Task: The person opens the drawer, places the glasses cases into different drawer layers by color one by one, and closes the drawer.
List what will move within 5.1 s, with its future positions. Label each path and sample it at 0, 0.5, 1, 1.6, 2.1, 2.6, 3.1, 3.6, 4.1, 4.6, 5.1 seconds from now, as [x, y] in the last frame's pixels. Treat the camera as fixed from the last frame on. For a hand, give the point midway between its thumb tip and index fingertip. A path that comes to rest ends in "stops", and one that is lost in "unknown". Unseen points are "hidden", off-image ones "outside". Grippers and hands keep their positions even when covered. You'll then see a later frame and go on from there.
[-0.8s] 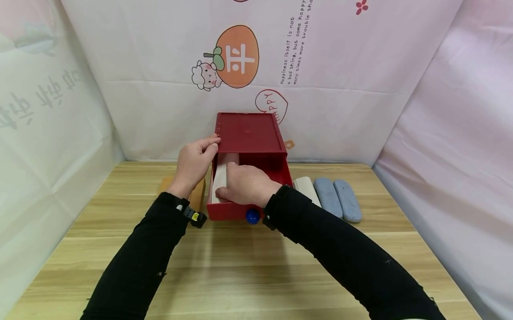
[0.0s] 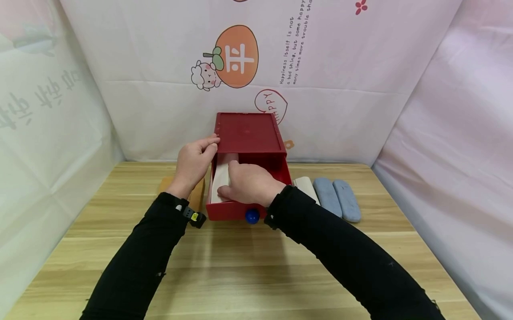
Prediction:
right hand: [230, 185] [234, 172] [249, 153] [292, 137] [314, 140] [317, 151] [315, 169] [312, 181] [312, 188] [312, 191] [311, 194]

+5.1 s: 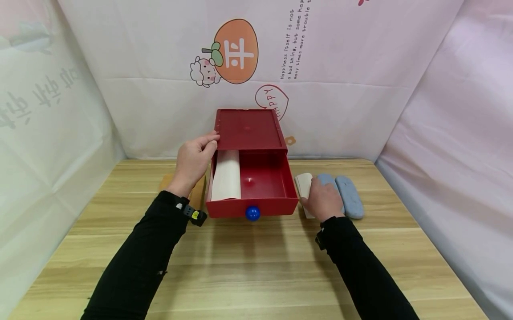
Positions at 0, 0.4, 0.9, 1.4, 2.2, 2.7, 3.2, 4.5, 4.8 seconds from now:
right hand: [313, 191] [312, 191] [311, 197] [312, 200] [312, 204] [311, 206] stops

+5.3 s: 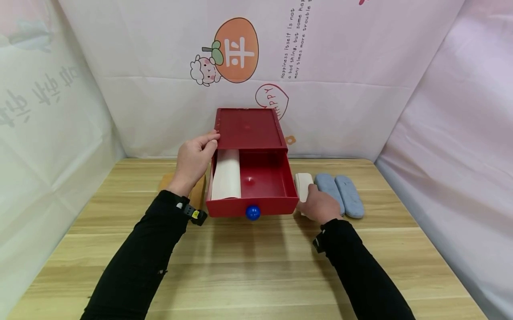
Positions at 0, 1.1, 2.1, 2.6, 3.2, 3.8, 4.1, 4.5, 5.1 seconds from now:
white glasses case: [305, 191] [314, 169] [316, 141] [309, 136] [296, 139] [280, 148] [274, 155] [270, 161] [265, 171]
right hand: [308, 195] [319, 170] [320, 145] [316, 141] [302, 146] [291, 156] [285, 165] [283, 169] [280, 181]

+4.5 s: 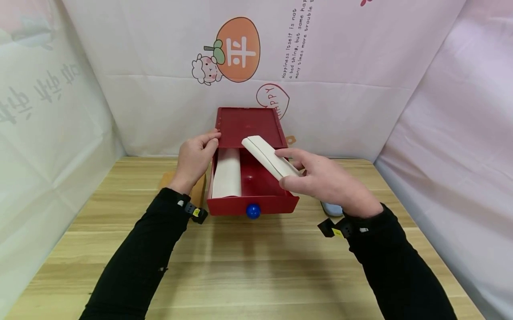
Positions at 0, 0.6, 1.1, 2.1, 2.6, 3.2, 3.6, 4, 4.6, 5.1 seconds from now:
white glasses case: [271, 160] [266, 170] [265, 172] [260, 167] [257, 166] [255, 168] [253, 168] stops
right hand: [284, 168] [281, 179] [279, 179] [268, 170] [268, 173] [265, 174] [263, 177] [260, 179] stops

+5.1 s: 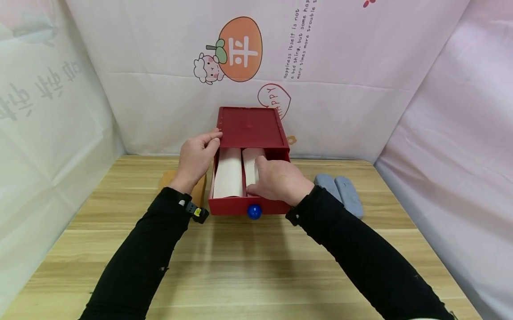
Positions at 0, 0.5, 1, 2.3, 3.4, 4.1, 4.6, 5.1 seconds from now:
right hand: [258, 180] [258, 180] [256, 181] [258, 170] [255, 176] [248, 214] [253, 213] [255, 210]

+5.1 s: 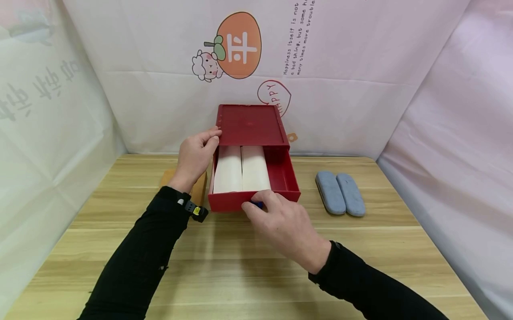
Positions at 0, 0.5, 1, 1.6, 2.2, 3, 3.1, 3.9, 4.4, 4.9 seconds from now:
white glasses case: [228, 169] [229, 161] [229, 159] [230, 156] [229, 153] [230, 151] [230, 151] hidden hidden hidden
white glasses case: [256, 169] [254, 161] [254, 159] [254, 155] [253, 153] [253, 150] [253, 150] hidden hidden hidden
red drawer with blue knob: [254, 182] [254, 173] [254, 169] [253, 165] [253, 163] [252, 160] [252, 160] [251, 157] stops
right hand: [254, 209] [254, 196] [253, 192] [253, 185] [251, 180] [251, 175] [251, 175] [250, 170] [250, 167] [249, 165]

